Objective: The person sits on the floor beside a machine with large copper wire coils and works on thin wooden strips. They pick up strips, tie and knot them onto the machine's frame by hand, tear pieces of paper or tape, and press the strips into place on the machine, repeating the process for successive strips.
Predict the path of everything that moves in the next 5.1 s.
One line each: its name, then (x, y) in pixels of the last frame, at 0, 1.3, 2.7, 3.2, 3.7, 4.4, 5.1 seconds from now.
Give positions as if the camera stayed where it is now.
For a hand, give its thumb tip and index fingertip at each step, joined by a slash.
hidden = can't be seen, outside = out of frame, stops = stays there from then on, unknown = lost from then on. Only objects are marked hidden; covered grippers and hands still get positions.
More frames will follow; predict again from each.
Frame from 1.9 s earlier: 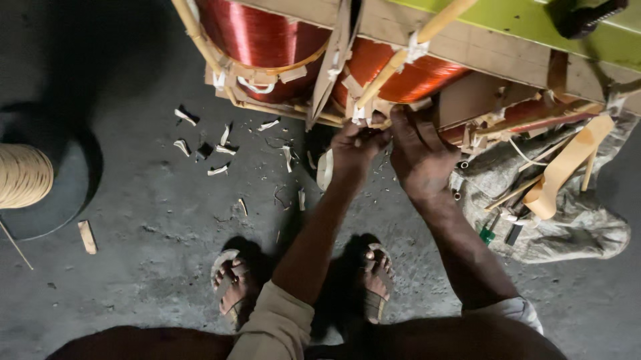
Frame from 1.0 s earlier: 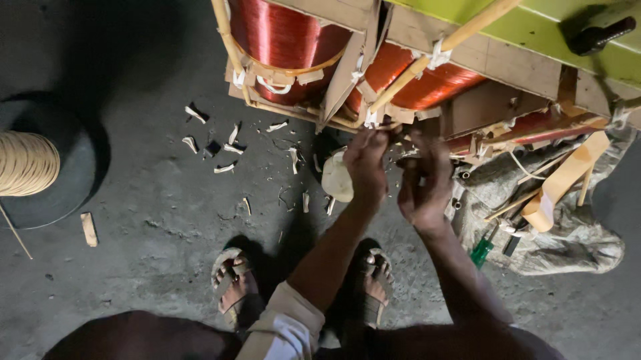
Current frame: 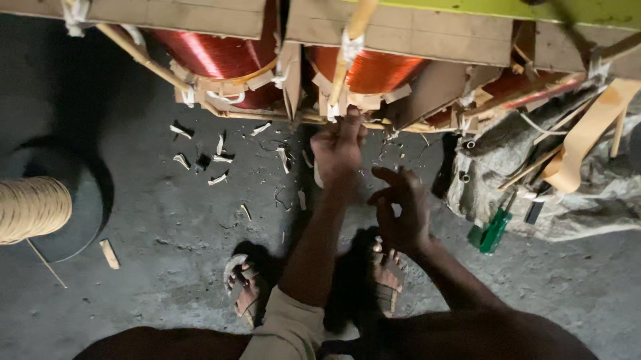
tan paper strip: (589, 135) (589, 135) (589, 135) (529, 172) (442, 226) (256, 262) (262, 286)
left hand: (354, 112)/(362, 126) (358, 118)/(357, 121) (205, 219)/(207, 217) (237, 226)/(242, 218) (315, 271)/(331, 211) (193, 277)/(199, 275) (186, 312)/(187, 295)
right hand: (388, 197)/(404, 167) (403, 175)/(438, 145) (580, 165)/(617, 162) unknown

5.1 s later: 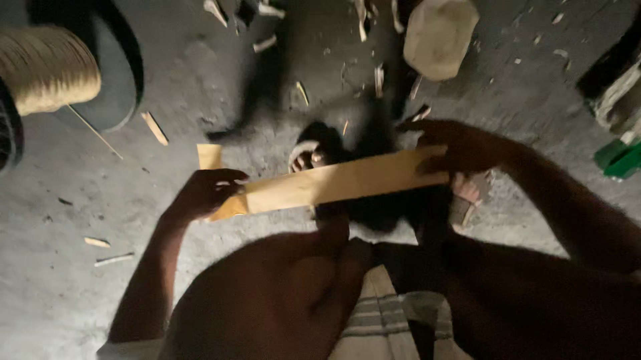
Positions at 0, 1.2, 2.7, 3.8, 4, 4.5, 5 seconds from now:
tan paper strip: (325, 184) (408, 121) (416, 126) (411, 148) (411, 143) (407, 129) (311, 149)
left hand: (244, 195)/(243, 177) (330, 130)/(332, 131) (364, 138)/(359, 109) (327, 150)/(341, 147) (331, 150)/(339, 145) (349, 126)/(339, 126) (248, 144)/(257, 142)
right hand: (418, 173)/(404, 144) (492, 106)/(498, 77) (476, 116)/(506, 74) (508, 153)/(509, 142) (501, 139)/(499, 131) (476, 115)/(578, 62) (393, 148)/(399, 86)

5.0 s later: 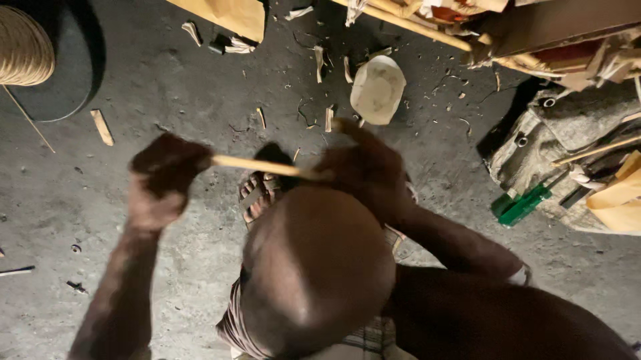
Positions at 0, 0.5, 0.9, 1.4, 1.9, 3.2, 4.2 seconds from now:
tan paper strip: (260, 166) (340, 195) (371, 150) (384, 155) (398, 144) (311, 169) (436, 150)
white plastic cup: (378, 90) (378, 90) (378, 90) (378, 90) (378, 90) (385, 95) (506, 124)
left hand: (201, 155)/(210, 153) (211, 219)/(226, 209) (366, 163)/(381, 138) (380, 167)/(378, 155) (313, 136)/(309, 134) (323, 138)/(327, 139) (453, 124)/(455, 121)
right hand: (333, 176)/(342, 126) (426, 181)/(431, 144) (391, 163)/(407, 118) (387, 156)/(412, 116) (476, 145)/(500, 103) (395, 130)/(398, 124) (471, 149)/(491, 146)

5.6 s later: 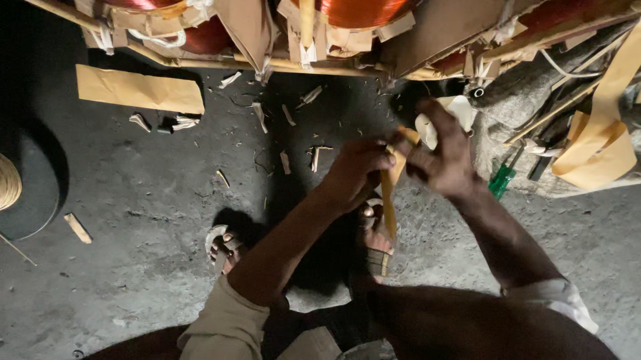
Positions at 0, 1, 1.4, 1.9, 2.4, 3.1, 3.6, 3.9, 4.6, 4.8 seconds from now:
tan paper strip: (392, 178) (378, 146) (372, 117) (355, 111) (372, 141) (356, 156) (358, 161) (364, 148) (353, 145) (356, 143)
left hand: (386, 164)/(398, 148) (361, 90)/(354, 61) (354, 81)/(358, 62) (347, 83)/(345, 56) (365, 81)/(366, 53) (366, 96)/(378, 72) (371, 107)/(384, 85) (376, 90)/(387, 63) (355, 99)/(370, 75) (355, 93)/(370, 72)
right hand: (405, 143)/(405, 128) (388, 123)/(378, 123) (380, 111)/(371, 115) (373, 96)/(361, 85) (353, 109)/(342, 113) (360, 118)/(357, 101) (373, 118)/(365, 113) (370, 118)/(366, 128) (357, 119)/(349, 133) (359, 118)/(349, 128)

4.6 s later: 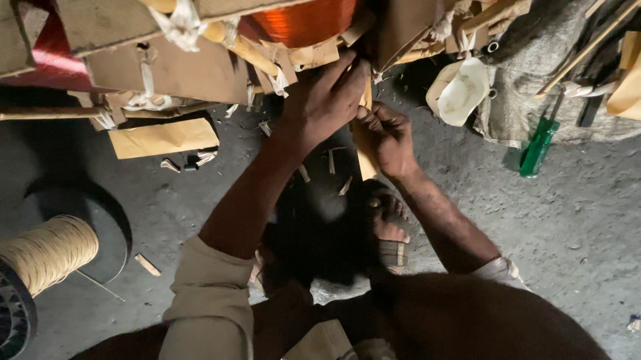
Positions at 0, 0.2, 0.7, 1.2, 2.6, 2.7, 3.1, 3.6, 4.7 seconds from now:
tan paper strip: (365, 138) (367, 136) (375, 126) (386, 103) (377, 54) (375, 57) (361, 61) (357, 73) hidden
left hand: (356, 91)/(364, 64) (354, 84)/(363, 60) (347, 77)/(365, 53) (358, 67)/(356, 53) (355, 93)/(358, 36) (354, 98)/(360, 36) (348, 74)/(357, 36) (344, 73)/(347, 44) (339, 63)/(329, 63)
right hand: (362, 112)/(358, 127) (363, 111)/(356, 122) (373, 85)/(359, 93) (374, 137)/(377, 110) (363, 106)/(376, 78) (360, 106)/(374, 71) (347, 116)/(374, 72) (362, 91)/(359, 85) (371, 104)/(368, 54)

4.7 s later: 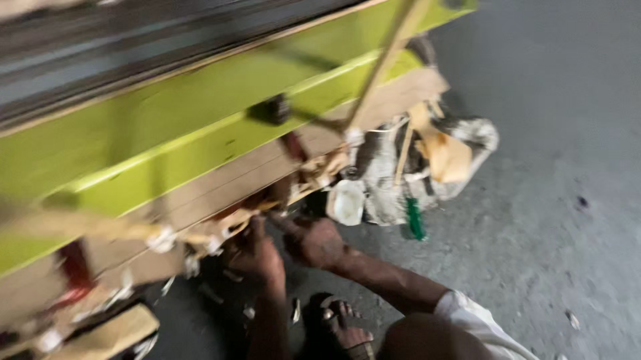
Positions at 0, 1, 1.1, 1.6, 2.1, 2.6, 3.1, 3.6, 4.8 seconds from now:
tan paper strip: hidden hidden hidden (271, 217) (278, 213) (287, 218) (288, 227) (283, 235) hidden
left hand: (254, 219)/(246, 222) (263, 224)/(267, 198) (265, 222)/(267, 199) (263, 227)/(260, 205) (268, 220)/(269, 205) (273, 216)/(274, 203) (273, 215)/(273, 206) (273, 228)/(265, 210) (281, 224)/(264, 219)
right hand: (288, 239)/(272, 209) (292, 246)/(283, 216) (287, 247)/(282, 212) (272, 234)/(274, 226) (285, 233)/(290, 215) (298, 231)/(298, 225) (300, 216)/(285, 221) (283, 243)/(292, 243) (285, 230)/(265, 199)

